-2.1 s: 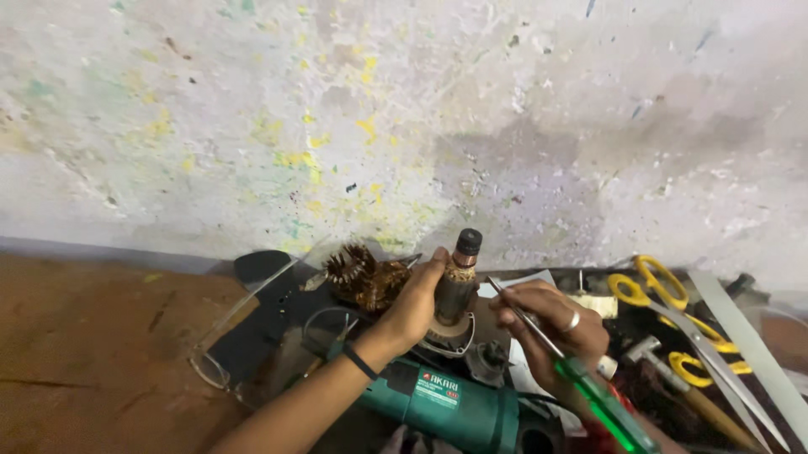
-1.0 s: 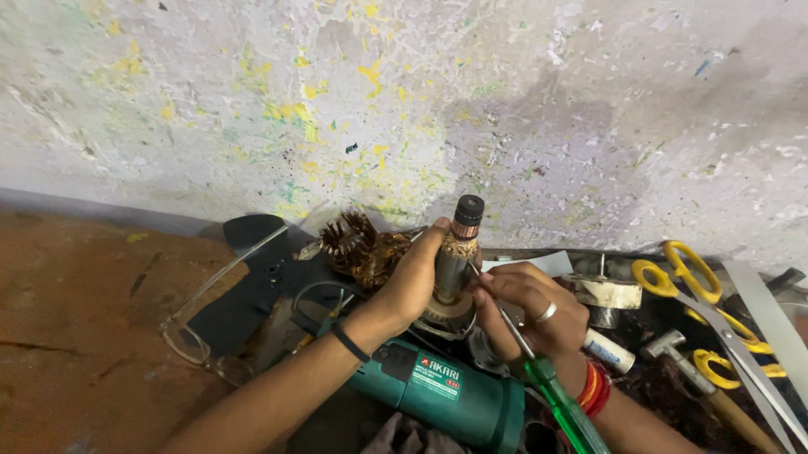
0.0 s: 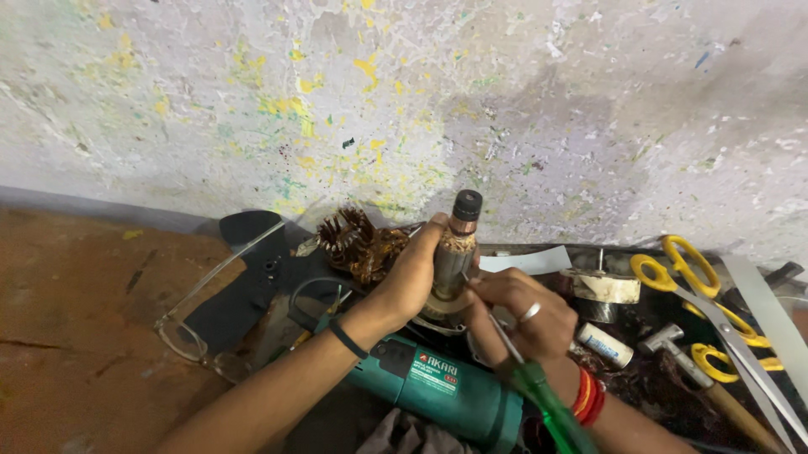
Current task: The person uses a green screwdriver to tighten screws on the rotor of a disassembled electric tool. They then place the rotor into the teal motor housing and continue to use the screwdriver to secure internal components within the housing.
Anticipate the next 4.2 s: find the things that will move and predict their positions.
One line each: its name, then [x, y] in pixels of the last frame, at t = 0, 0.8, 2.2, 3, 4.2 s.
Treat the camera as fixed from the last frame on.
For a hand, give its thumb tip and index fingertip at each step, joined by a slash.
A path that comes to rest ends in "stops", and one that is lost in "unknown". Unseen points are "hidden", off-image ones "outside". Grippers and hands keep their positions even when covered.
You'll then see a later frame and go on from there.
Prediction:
green-handled screwdriver: [528, 375] [530, 372] [545, 373] [536, 375] [532, 378]
right hand: [468, 292]/[477, 288] [472, 287]/[480, 282] [484, 297]/[490, 291] [479, 291]/[487, 288] [475, 294]/[483, 288]

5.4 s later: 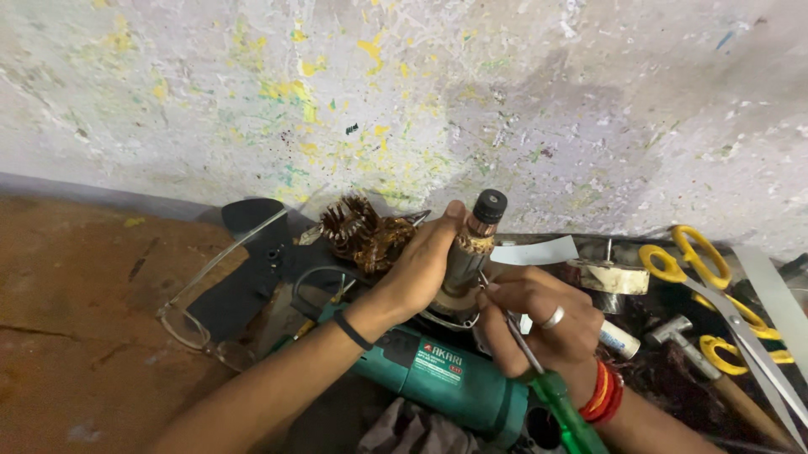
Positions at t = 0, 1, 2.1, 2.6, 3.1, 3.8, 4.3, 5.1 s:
right hand: [485, 292]/[496, 289] [488, 280]/[498, 280] [485, 296]/[490, 295] [471, 292]/[474, 297] [484, 285]/[494, 287] [479, 299]/[480, 291] [484, 281]/[494, 283] [474, 303]/[477, 298]

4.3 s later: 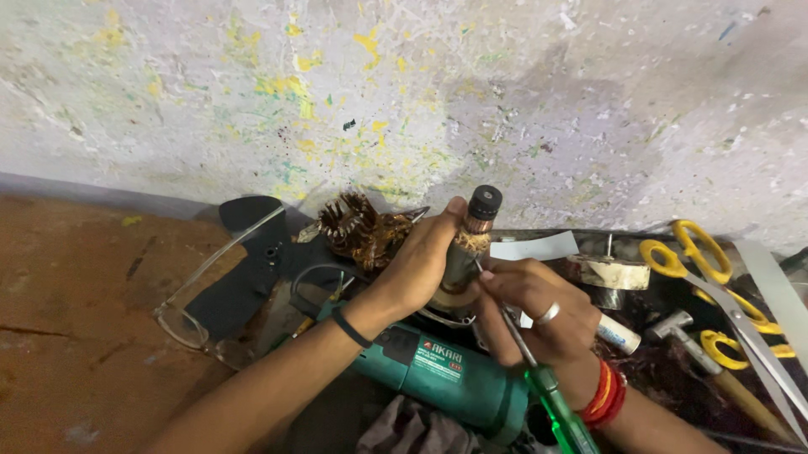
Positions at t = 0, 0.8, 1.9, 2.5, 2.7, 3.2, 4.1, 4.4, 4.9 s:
green-handled screwdriver: [539, 375] [531, 383] [543, 376] [528, 377] [544, 392] [539, 373] [570, 378] [560, 344] [570, 278]
motor rotor with metal gear housing: [463, 259] [459, 259] [460, 264] [457, 261] [458, 257] [456, 255] [461, 264] [456, 264] [468, 276]
left hand: [454, 201]/[480, 251] [445, 200]/[474, 241] [451, 200]/[479, 244] [444, 198]/[474, 241] [440, 196]/[472, 242] [441, 196]/[473, 246] [449, 205]/[477, 259] [436, 206]/[471, 253] [458, 227]/[489, 257]
right hand: [483, 280]/[493, 282] [473, 303]/[476, 298] [484, 279]/[497, 283] [471, 301]/[472, 301] [484, 300]/[488, 305] [478, 293]/[487, 297] [509, 303]/[507, 308] [487, 294]/[483, 303] [483, 284]/[483, 292]

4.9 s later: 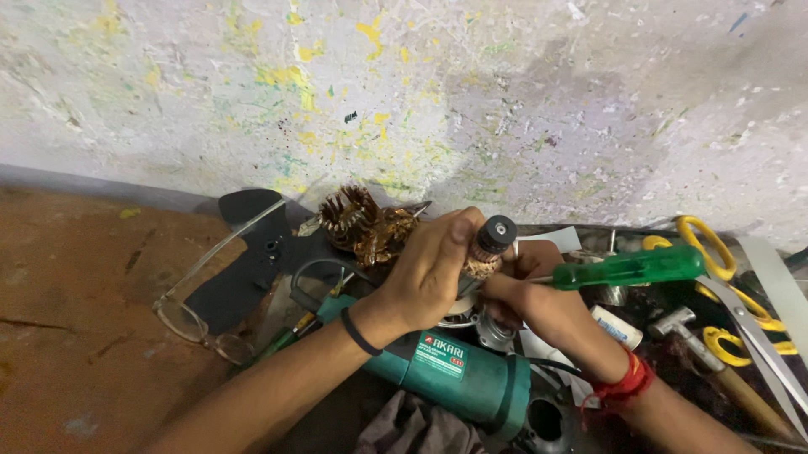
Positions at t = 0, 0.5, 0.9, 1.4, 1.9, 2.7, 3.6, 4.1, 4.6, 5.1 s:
green-handled screwdriver: [574, 275] [576, 265] [571, 269] [567, 256] [579, 235] [589, 229] [578, 338] [556, 363] [537, 372] [524, 378]
motor rotor with metal gear housing: [472, 272] [474, 272] [473, 273] [470, 267] [461, 256] [462, 257] [451, 248] stops
left hand: [463, 222]/[493, 253] [467, 222]/[492, 255] [464, 221]/[481, 255] [458, 210]/[484, 252] [443, 196]/[475, 238] [445, 196]/[484, 228] [432, 184]/[459, 238] [438, 186]/[466, 236] [435, 185]/[468, 238] [434, 187]/[466, 230]
right hand: [486, 280]/[486, 289] [484, 279]/[485, 288] [482, 285]/[480, 293] [491, 276]/[494, 282] [508, 268]/[506, 271] [526, 235]/[519, 231] [496, 288]/[501, 289] [494, 286]/[501, 286] [479, 295]/[486, 302] [476, 309]/[480, 299]

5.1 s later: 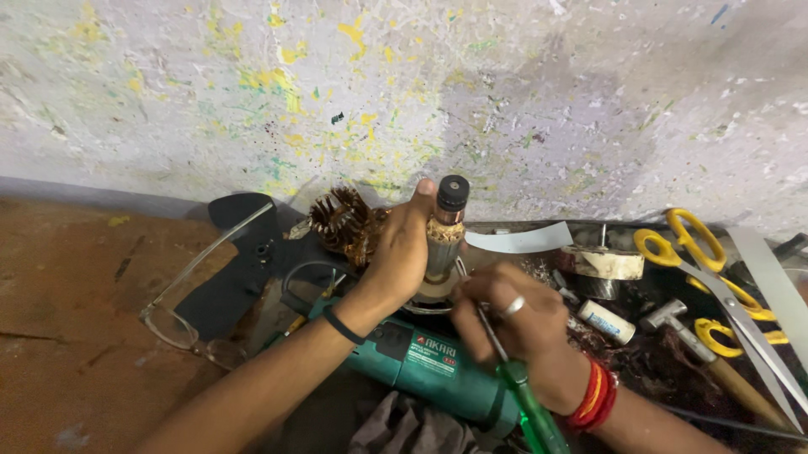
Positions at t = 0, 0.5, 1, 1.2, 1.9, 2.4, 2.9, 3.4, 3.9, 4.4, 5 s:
green-handled screwdriver: [513, 372] [503, 375] [513, 382] [521, 378] [524, 378] stops
left hand: [420, 185]/[455, 227] [424, 185]/[458, 226] [422, 187]/[459, 234] [430, 188]/[452, 238] [428, 188]/[462, 242] [440, 195]/[465, 247] [438, 198]/[465, 251] [436, 195]/[464, 246] [436, 195]/[463, 250] [436, 195]/[463, 254] [436, 197]/[463, 247]
right hand: [465, 305]/[468, 295] [459, 305]/[464, 299] [453, 298]/[462, 297] [469, 294]/[479, 298] [469, 293]/[477, 291] [467, 292]/[487, 286] [464, 292]/[481, 304] [469, 295]/[476, 297] [475, 293]/[488, 298] [468, 301]/[500, 276] [463, 300]/[474, 310]

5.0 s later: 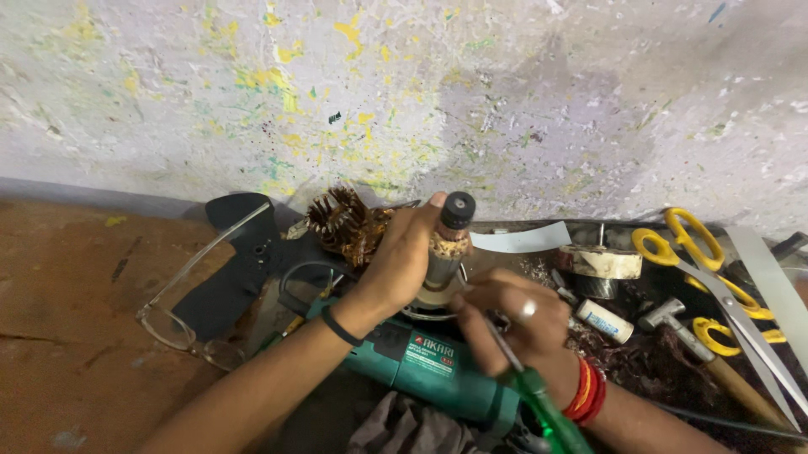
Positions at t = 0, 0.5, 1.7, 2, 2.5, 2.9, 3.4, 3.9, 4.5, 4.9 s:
green-handled screwdriver: [526, 381] [533, 388] [530, 384] [552, 386] [605, 280] [560, 305] [579, 298] stops
motor rotor with metal gear housing: [446, 259] [448, 264] [447, 262] [447, 261] [439, 260] [456, 249] [493, 306] [567, 437] [647, 268] [662, 254]
left hand: [434, 196]/[461, 246] [440, 197]/[458, 244] [438, 200]/[463, 249] [439, 196]/[463, 243] [426, 195]/[460, 246] [466, 239]/[480, 228] [533, 326]/[519, 278] outside/[628, 433] [542, 440]/[539, 280] [473, 431]/[484, 319]
right hand: [462, 300]/[472, 311] [477, 306]/[482, 297] [471, 293]/[486, 299] [483, 290]/[499, 298] [553, 271]/[572, 308] [560, 318]/[587, 324] [513, 395]/[546, 273] [520, 417]/[534, 319] [623, 315]/[653, 283] [658, 286]/[655, 276]

